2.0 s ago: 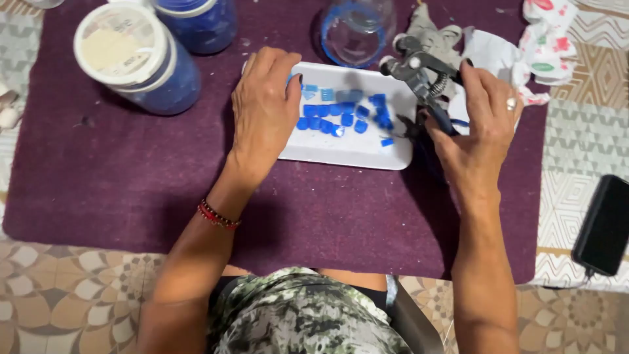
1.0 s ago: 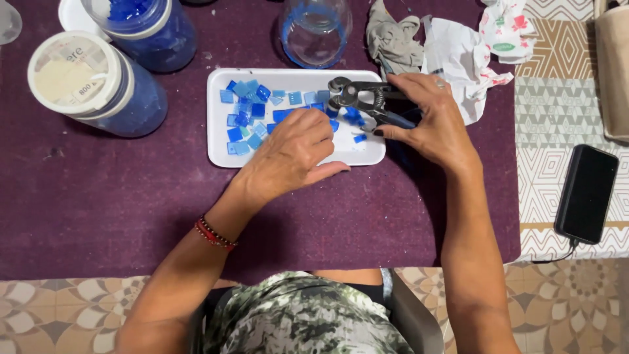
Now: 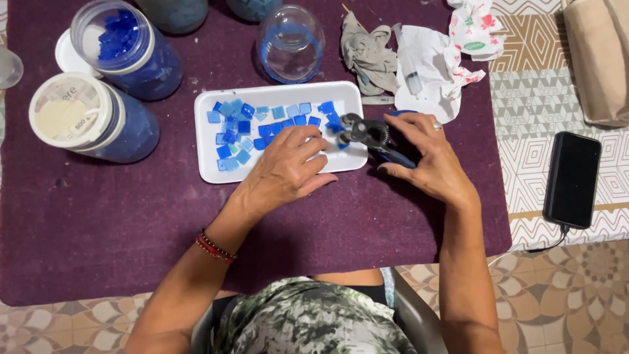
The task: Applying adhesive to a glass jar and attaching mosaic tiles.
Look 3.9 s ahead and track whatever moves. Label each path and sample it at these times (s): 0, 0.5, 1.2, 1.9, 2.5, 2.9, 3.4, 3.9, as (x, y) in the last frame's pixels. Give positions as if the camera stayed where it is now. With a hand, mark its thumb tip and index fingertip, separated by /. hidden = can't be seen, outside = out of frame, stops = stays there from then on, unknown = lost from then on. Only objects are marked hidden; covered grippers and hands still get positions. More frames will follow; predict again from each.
wheeled mosaic nippers with dark handles: (375, 139) (367, 145) (369, 150) stops
clear plastic syringe: (410, 75) (410, 75) (401, 63) (391, 51) (393, 45) (394, 41) (392, 33) (273, 125)
crumpled grey rag: (370, 59) (370, 59) (370, 59) (387, 68) (394, 13) (343, 49) (351, 53) (351, 53)
plain white paper napkin: (428, 74) (428, 74) (428, 74) (432, 60) (453, 55) (455, 74) (478, 89) (445, 86)
left hand: (336, 176)/(319, 163) (334, 173)/(326, 158) (412, 74)/(419, 77) (357, 52)/(380, 49) (378, 10)/outside (368, 48)/(379, 38) (393, 43)/(391, 56) (297, 124)/(291, 104)
right hand: (380, 173)/(384, 117) (373, 170)/(384, 124) (412, 87)/(422, 77) (411, 97)/(413, 86) (437, 89)/(434, 81) (413, 67)/(404, 74) (459, 51)/(452, 47) (360, 101)/(370, 82)

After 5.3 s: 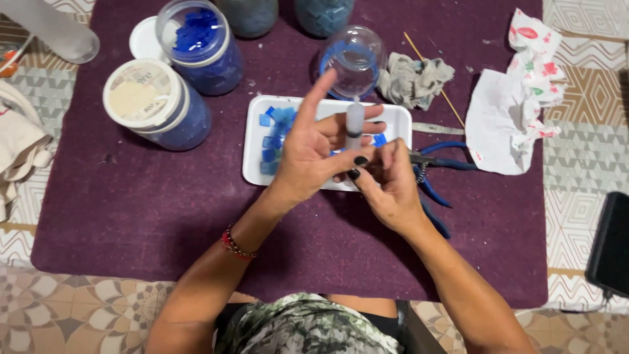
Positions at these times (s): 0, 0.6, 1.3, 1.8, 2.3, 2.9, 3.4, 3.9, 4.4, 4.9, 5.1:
clear plastic syringe: (354, 133) (392, 102) (427, 71) hidden hidden hidden (372, 163) (377, 164) (388, 168) (402, 172) (397, 174)
crumpled grey rag: (413, 81) (413, 81) (494, 49) (398, 136) (411, 167) (430, 156) (477, 133) (406, 163) (429, 151) (424, 176) (438, 169)
thin dark thread: hidden hidden (482, 125) (459, 215) (511, 206) (532, 201) (548, 198) (490, 212) (436, 225) (499, 227) (488, 241)
left hand: (367, 154)/(335, 71) (388, 131)/(386, 111) (452, 71)/(434, 79) (357, 158)/(376, 139) (375, 185)/(384, 163) (381, 176)/(394, 162) (367, 157)/(379, 166) (378, 161)/(375, 189) (394, 171)/(389, 151) (395, 179)/(394, 162) (392, 184)/(394, 164)
right hand: (357, 169)/(382, 168) (459, 118)/(456, 99) (464, 106)/(447, 101) (387, 156)/(395, 138) (422, 158)/(415, 149) (428, 143)/(417, 155) (442, 134)/(463, 120) (393, 161)/(388, 160) (408, 143)/(413, 156) (433, 146)/(413, 157) (420, 159)/(409, 168)

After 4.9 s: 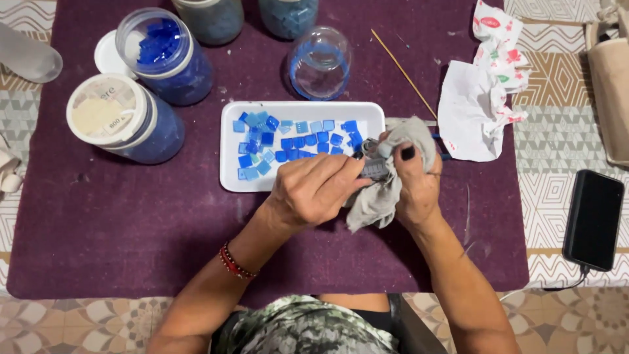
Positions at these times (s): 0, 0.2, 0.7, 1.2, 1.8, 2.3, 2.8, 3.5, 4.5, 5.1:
clear plastic syringe: (370, 170) (366, 172) (350, 159) (357, 151) (360, 158) (298, 123) (316, 128) (327, 126) (322, 125) (317, 125)
crumpled grey rag: (391, 172) (404, 165) (409, 147) (386, 159) (394, 160) (448, 115) (434, 109) stops
thin dark thread: (468, 216) (459, 231) (472, 221) (437, 211) (441, 241) (409, 215) (381, 192) (405, 188) (394, 180) (408, 178)
left hand: (364, 178)/(361, 161) (361, 183)/(363, 163) (347, 167)/(354, 149) (343, 157)/(348, 150) (356, 169)/(354, 148) (320, 130)/(314, 109) (323, 135)/(338, 125) (328, 139)/(351, 122) (327, 137)/(338, 127) (326, 139)/(327, 120)
right hand: (400, 143)/(382, 154) (388, 156)/(380, 165) (397, 137)/(393, 138) (385, 138)/(379, 150) (392, 151)/(385, 155) (428, 107)/(485, 84) (334, 165)/(321, 166) (335, 166)/(319, 170) (331, 158)/(329, 185) (331, 161)/(333, 190)

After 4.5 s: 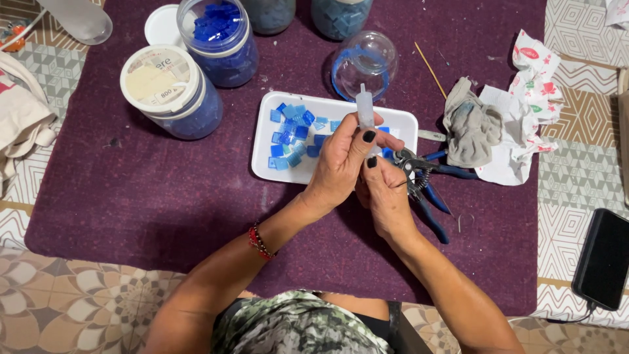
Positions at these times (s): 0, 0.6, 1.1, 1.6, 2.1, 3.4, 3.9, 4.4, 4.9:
clear plastic syringe: (367, 122) (362, 122) (351, 123) (364, 139) (381, 137) (356, 161) (358, 158) (306, 120) (338, 126)
thin dark thread: (428, 187) (442, 185) (410, 190) (386, 223) (409, 222) (363, 239) (364, 232) (431, 213) (474, 116)
left hand: (375, 134)/(384, 126) (372, 136)/(374, 118) (351, 115)/(366, 89) (375, 133)/(390, 134) (364, 247)/(381, 117) (355, 232)/(364, 177) (358, 236)/(376, 170) (315, 137)/(322, 105) (332, 149)/(340, 108)
right hand: (368, 156)/(360, 182) (367, 159)/(363, 187) (368, 169)/(363, 142) (342, 196)/(350, 155) (344, 202)/(357, 146) (347, 214)/(341, 182) (344, 203)/(340, 179) (357, 199)/(382, 185) (475, 133)/(493, 104)

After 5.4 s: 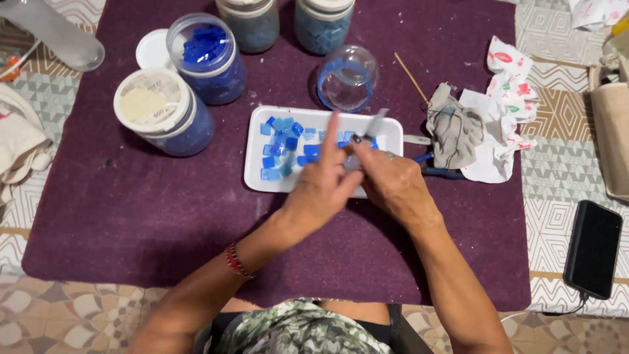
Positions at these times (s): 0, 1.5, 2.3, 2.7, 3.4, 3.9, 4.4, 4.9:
clear plastic syringe: (364, 141) (375, 26) (491, 132) (500, 93) (390, 144) (440, 146) (441, 158) (542, 133)
round glass jar with blue tiled rim: (347, 79) (344, 71) (346, 111) (342, 121) (349, 133) (365, 126) (334, 116) (339, 127)
left hand: (357, 175)/(332, 116) (318, 97)/(317, 79) (343, 156)/(319, 124) (344, 161)/(335, 146) (338, 169)/(343, 128) (323, 168)/(286, 88) (318, 148)/(311, 98) (316, 165)/(322, 99)
right hand: (367, 168)/(354, 147) (311, 84)/(385, 3) (462, 114)/(512, 106) (500, 117)/(508, 45) (338, 172)/(403, 116) (349, 172)/(450, 127) (374, 156)/(446, 132) (576, 149)/(613, 90)

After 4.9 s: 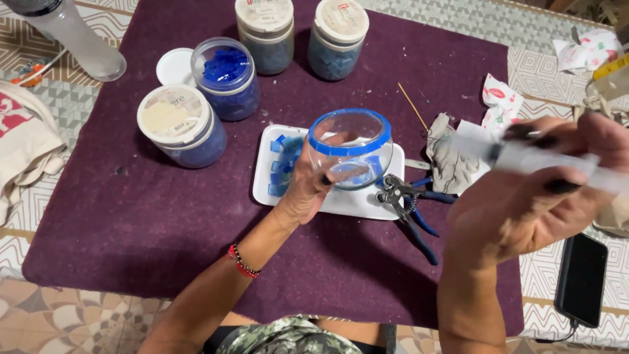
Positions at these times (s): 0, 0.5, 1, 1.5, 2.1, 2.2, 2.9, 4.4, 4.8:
clear plastic syringe: (541, 163) (445, 186) (450, 159) (444, 163) stops
left hand: (330, 181)/(335, 121) (326, 181)/(331, 120) (342, 175)/(328, 130) (345, 179)/(337, 132) stops
right hand: (571, 179)/(600, 131) (552, 262)/(471, 219) (559, 187)/(476, 132) (515, 165)/(471, 147) (503, 164)/(467, 153) (505, 163)/(464, 152) (507, 162)/(470, 154) stops

